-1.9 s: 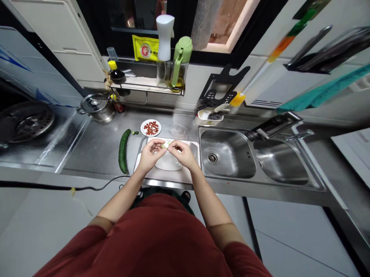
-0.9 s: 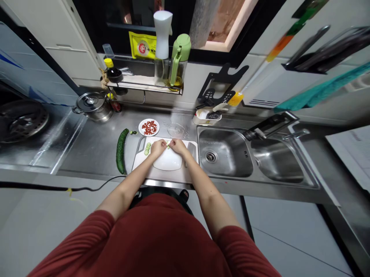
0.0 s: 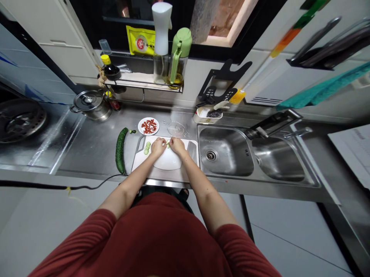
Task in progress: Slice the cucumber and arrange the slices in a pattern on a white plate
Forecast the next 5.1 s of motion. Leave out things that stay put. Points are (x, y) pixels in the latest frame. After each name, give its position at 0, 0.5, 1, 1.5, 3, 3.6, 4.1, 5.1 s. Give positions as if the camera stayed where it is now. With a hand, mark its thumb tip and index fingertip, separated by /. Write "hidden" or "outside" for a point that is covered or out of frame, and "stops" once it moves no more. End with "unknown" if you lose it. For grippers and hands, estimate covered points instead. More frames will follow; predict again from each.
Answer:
left hand: (166, 144)/(166, 144) (167, 143)/(166, 143) (167, 143)/(166, 143) (167, 143)/(165, 143) (167, 143)/(165, 142) (166, 144)/(165, 143) (160, 142)/(160, 140) (148, 157)/(147, 154)
right hand: (170, 143)/(170, 143) (170, 143)/(170, 143) (171, 144)/(171, 143) (170, 145)/(170, 144) (172, 144)/(171, 143) (172, 143)/(171, 143) (176, 142)/(174, 140) (171, 157)/(169, 156)

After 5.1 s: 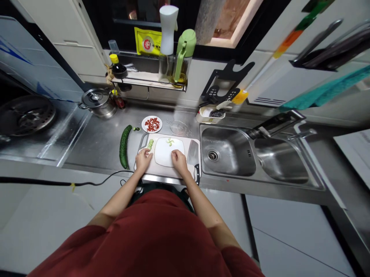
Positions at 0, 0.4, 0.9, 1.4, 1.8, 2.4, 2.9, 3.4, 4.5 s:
thin cucumber slice: (149, 149) (149, 149) (147, 149) (149, 148) (154, 147) (163, 146) (166, 147) (168, 146) (168, 143)
left hand: (151, 154)/(150, 151) (148, 150)/(145, 149) (148, 151)/(146, 150) (148, 151)/(147, 151) (155, 147)/(152, 146) (162, 145)/(160, 142) (165, 146)/(163, 141) (166, 144)/(165, 147) (168, 146)/(165, 138)
right hand: (173, 154)/(171, 153) (173, 155)/(171, 154) (174, 155)/(172, 155) (174, 156)/(172, 156) (172, 153)/(170, 153) (170, 146)/(169, 145) (169, 145)/(167, 147) (172, 143)/(170, 145) (171, 147)/(170, 149)

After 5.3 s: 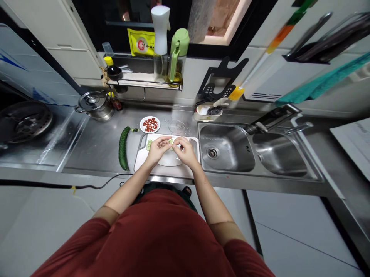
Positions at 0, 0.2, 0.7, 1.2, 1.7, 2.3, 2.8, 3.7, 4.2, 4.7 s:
thin cucumber slice: (171, 143) (173, 143) (178, 147) (179, 149) stops
left hand: (173, 145)/(171, 138) (174, 145)/(173, 139) (177, 148)/(176, 145) (179, 150)/(178, 147) stops
right hand: (174, 145)/(173, 148) (175, 145)/(174, 148) (179, 148)/(179, 150) (182, 150)/(181, 151) (181, 150)/(181, 149) stops

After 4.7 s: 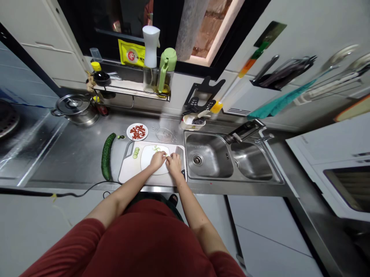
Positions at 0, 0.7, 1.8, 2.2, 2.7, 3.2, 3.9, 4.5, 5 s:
thin cucumber slice: (135, 156) (135, 156) (135, 156) (135, 156) (135, 156) (134, 156) (142, 164) (151, 166) (154, 157)
left hand: (165, 156)/(167, 155) (159, 162)/(160, 160) (142, 163)/(142, 158) (142, 163)/(142, 158) (134, 159)/(131, 156) (135, 158)/(132, 156) (141, 163)/(141, 162) (151, 167)/(151, 164) (150, 158)/(151, 158)
right hand: (168, 160)/(166, 159) (169, 159)/(167, 156) (171, 162)/(171, 155) (171, 162)/(171, 155) (171, 160)/(173, 154) (173, 161)/(173, 156) (168, 161)/(166, 159) (153, 166)/(152, 167) (158, 156)/(156, 157)

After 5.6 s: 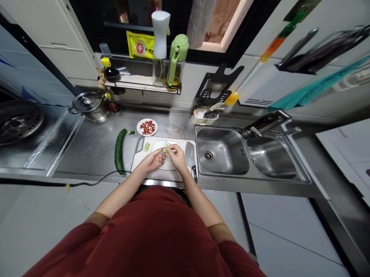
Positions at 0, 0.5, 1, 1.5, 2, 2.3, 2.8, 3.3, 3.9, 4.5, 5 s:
thin cucumber slice: (165, 150) (165, 146) (163, 146) (164, 147) (166, 148) (167, 149) (171, 152) (176, 152) stops
left hand: (163, 149)/(165, 151) (163, 150)/(163, 144) (164, 151)/(163, 143) (166, 151)/(163, 143) (167, 152)/(165, 145) (168, 153)/(166, 146) (171, 152)/(167, 149) (173, 153)/(172, 151) (174, 153)/(174, 153) (174, 152)/(176, 151) (174, 152)/(177, 152)
right hand: (168, 148)/(167, 150) (167, 147)/(166, 150) (165, 150)/(165, 150) (166, 149)/(167, 151) (168, 150)/(169, 151) (169, 151)/(170, 153) (174, 151)/(174, 152) (180, 151)/(178, 151) (179, 151)/(179, 151) (180, 152)/(180, 151) (180, 154)/(180, 153)

